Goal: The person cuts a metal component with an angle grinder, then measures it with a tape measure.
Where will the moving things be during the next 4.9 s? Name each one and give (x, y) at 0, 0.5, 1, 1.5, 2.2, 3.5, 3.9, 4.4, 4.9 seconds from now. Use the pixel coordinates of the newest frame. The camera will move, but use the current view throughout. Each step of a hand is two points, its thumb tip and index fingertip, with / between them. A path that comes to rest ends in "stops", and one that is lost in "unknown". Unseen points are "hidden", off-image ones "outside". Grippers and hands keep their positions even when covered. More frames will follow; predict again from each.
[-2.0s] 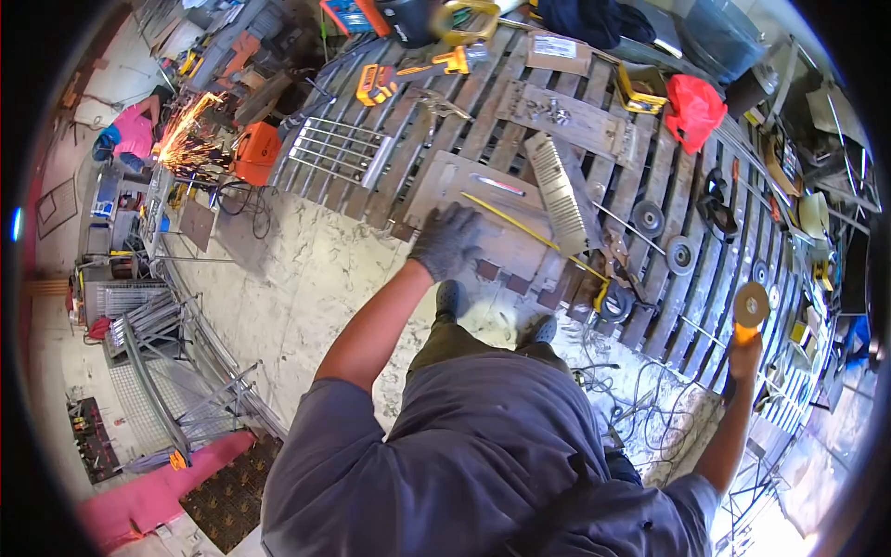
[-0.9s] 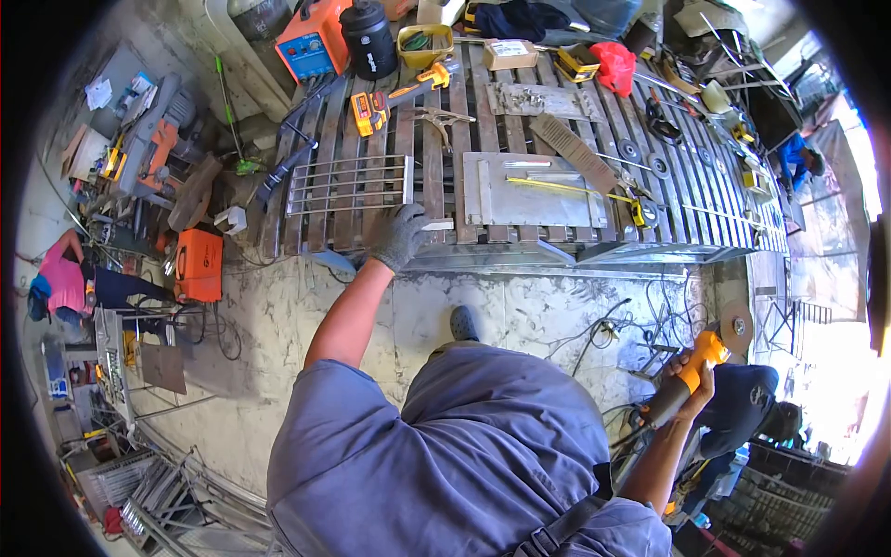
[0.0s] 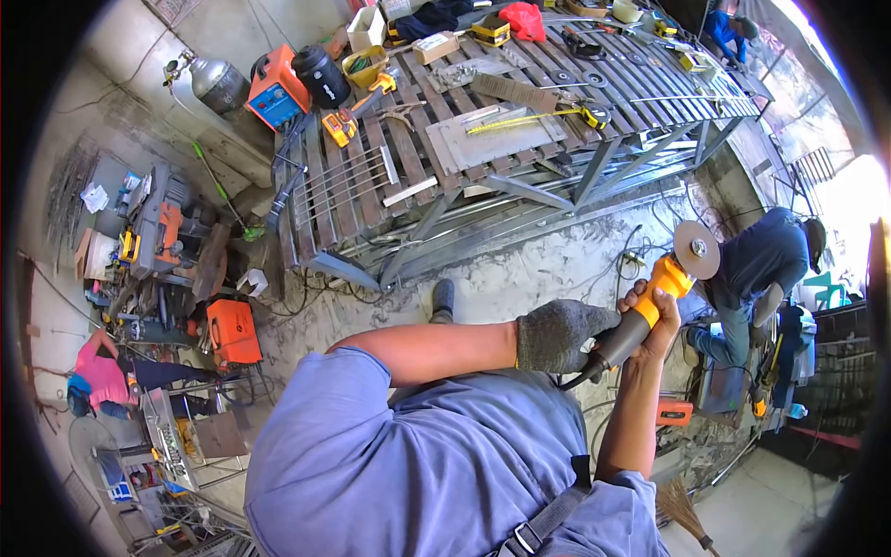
orange and black angle grinder: (651, 302) (520, 205) (472, 209) (470, 214) (470, 209) (463, 211) (464, 211) (462, 207) (461, 202)
short silver metal bar: (409, 191) (415, 174) (415, 182) (422, 182) (428, 187) (422, 181) stops
left hand: (602, 366)/(617, 332) (417, 187)/(415, 179) (414, 196)/(411, 186) (413, 198)/(413, 188) (422, 197)/(417, 188) stops
right hand: (659, 289)/(650, 276) (512, 198)/(516, 192) (462, 215)/(474, 195) (458, 222)/(476, 195) (460, 217)/(486, 191) (452, 218)/(474, 190) (454, 219)/(475, 190) (452, 215)/(472, 187) (449, 210)/(464, 194)

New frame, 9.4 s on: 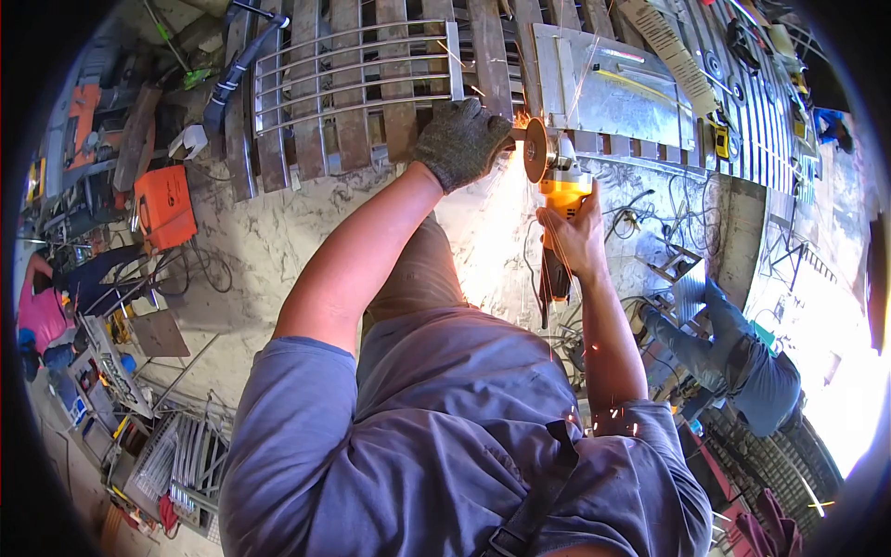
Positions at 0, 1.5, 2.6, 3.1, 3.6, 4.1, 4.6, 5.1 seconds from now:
orange and black angle grinder: (562, 202) (558, 221) (562, 207) stops
left hand: (502, 145)/(499, 128) (506, 148)/(521, 137) (511, 148)/(514, 139) (508, 146)/(512, 138) (509, 146)/(507, 133) (508, 146)/(508, 135) (512, 148)/(509, 138) (511, 147)/(501, 137)
right hand: (545, 211)/(569, 184) (538, 228)/(580, 200) (542, 218)/(571, 189) (541, 222)/(570, 196) (540, 226)/(572, 198) (543, 217)/(575, 189) stops

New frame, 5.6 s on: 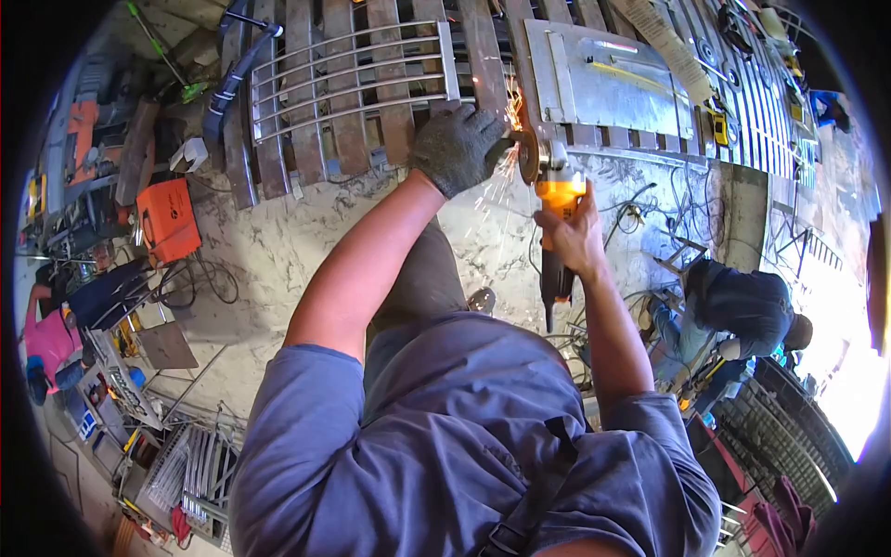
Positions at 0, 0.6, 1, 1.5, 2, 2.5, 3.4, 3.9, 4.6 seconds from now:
orange and black angle grinder: (558, 202) (680, 206) (732, 117) (782, 100) (792, 109) (797, 165) (800, 168) (817, 145) (780, 251)
short silver metal bar: (514, 136) (525, 54) outside outside outside outside outside outside (771, 249)
left hand: (507, 142)/(501, 127) (507, 57)/(520, 65) outside/(578, 1) outside outside outside unknown
right hand: (541, 215)/(569, 189) (660, 220)/(708, 166) (704, 144)/(778, 99) unknown

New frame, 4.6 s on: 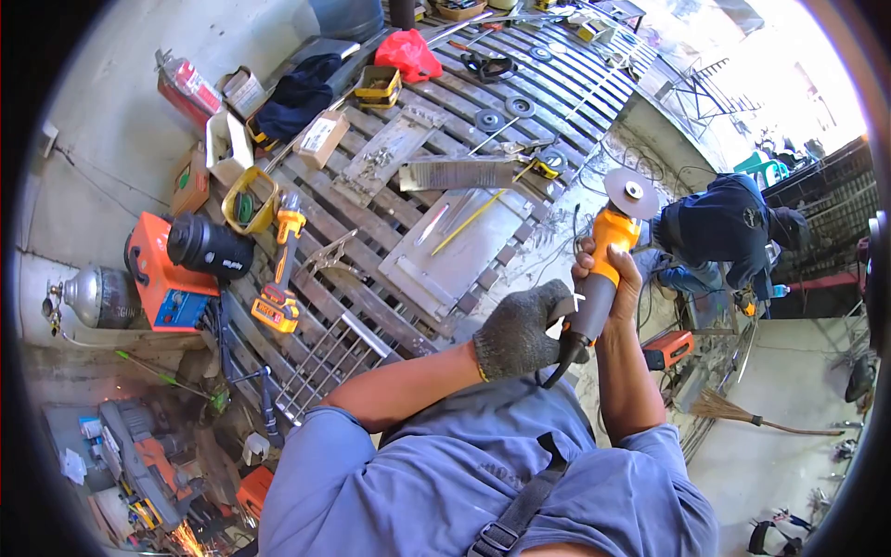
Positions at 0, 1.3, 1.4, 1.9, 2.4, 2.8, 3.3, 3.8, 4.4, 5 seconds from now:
orange and black angle grinder: (606, 265) (544, 104) (544, 108) (566, 105) stops
short silver metal bar: (565, 313) (498, 322) (491, 338) (426, 328) (415, 292) (453, 257) (425, 247) (427, 154) (439, 119) (441, 119)
yellow and black tape measure: (550, 164) (550, 164) (550, 164) (550, 164) (550, 164) (545, 165) (589, 217) (590, 238) (628, 212) (636, 213)
left hand: (582, 351)/(570, 313) (512, 317)/(510, 327) (504, 334)/(508, 340) (418, 340)/(429, 331) (418, 290)/(431, 293) (439, 240)/(439, 238) (424, 231)/(417, 232) (415, 147)/(414, 132) (417, 110)/(420, 87) (403, 108)/(407, 73)
right hand: (614, 248)/(598, 229) (540, 115)/(554, 113) (538, 116)/(553, 112) (566, 141)/(559, 116) (572, 136)/(576, 112) (553, 175)/(531, 152) (595, 230)/(581, 208) (591, 253)/(581, 218) (630, 229)/(619, 189) (637, 229)/(629, 187)

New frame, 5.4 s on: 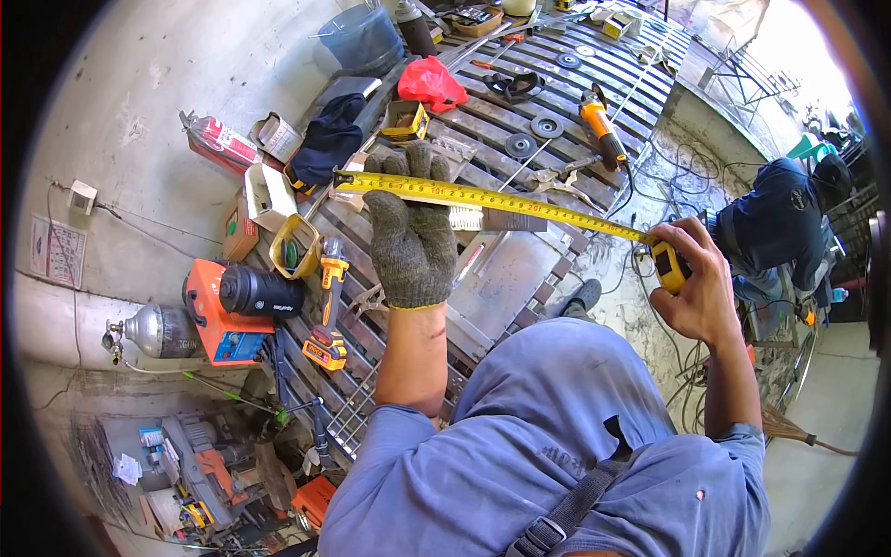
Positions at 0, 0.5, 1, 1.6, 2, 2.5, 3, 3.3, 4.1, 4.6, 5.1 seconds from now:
short silver metal bar: (415, 199) (410, 200) (428, 197) (433, 202) (425, 204) (427, 207) (426, 205) (427, 205) (479, 275) (501, 296) (489, 290)
yellow and black tape measure: (670, 265) (669, 263) (673, 260) (669, 274) (662, 280) (665, 278) (664, 276) (665, 276) (676, 284) (645, 277) (607, 189)
left hand: (373, 205)/(376, 157) (369, 209)/(368, 160) (377, 189)/(403, 156) (388, 201)/(408, 172) (387, 201)/(402, 163) (382, 202)/(395, 164) (381, 199)/(393, 164) (381, 202)/(396, 164) (476, 246)/(482, 251) (494, 268)/(512, 277) (472, 277)/(479, 266)
right hand: (665, 290)/(659, 237) (666, 290)/(658, 236) (670, 288)/(663, 235) (658, 288)/(657, 250) (657, 295)/(652, 258) (662, 293)/(654, 255) (661, 291)/(655, 253) (661, 290)/(655, 250) (668, 261)/(665, 254) (634, 264)/(630, 256) (596, 161)/(575, 168)

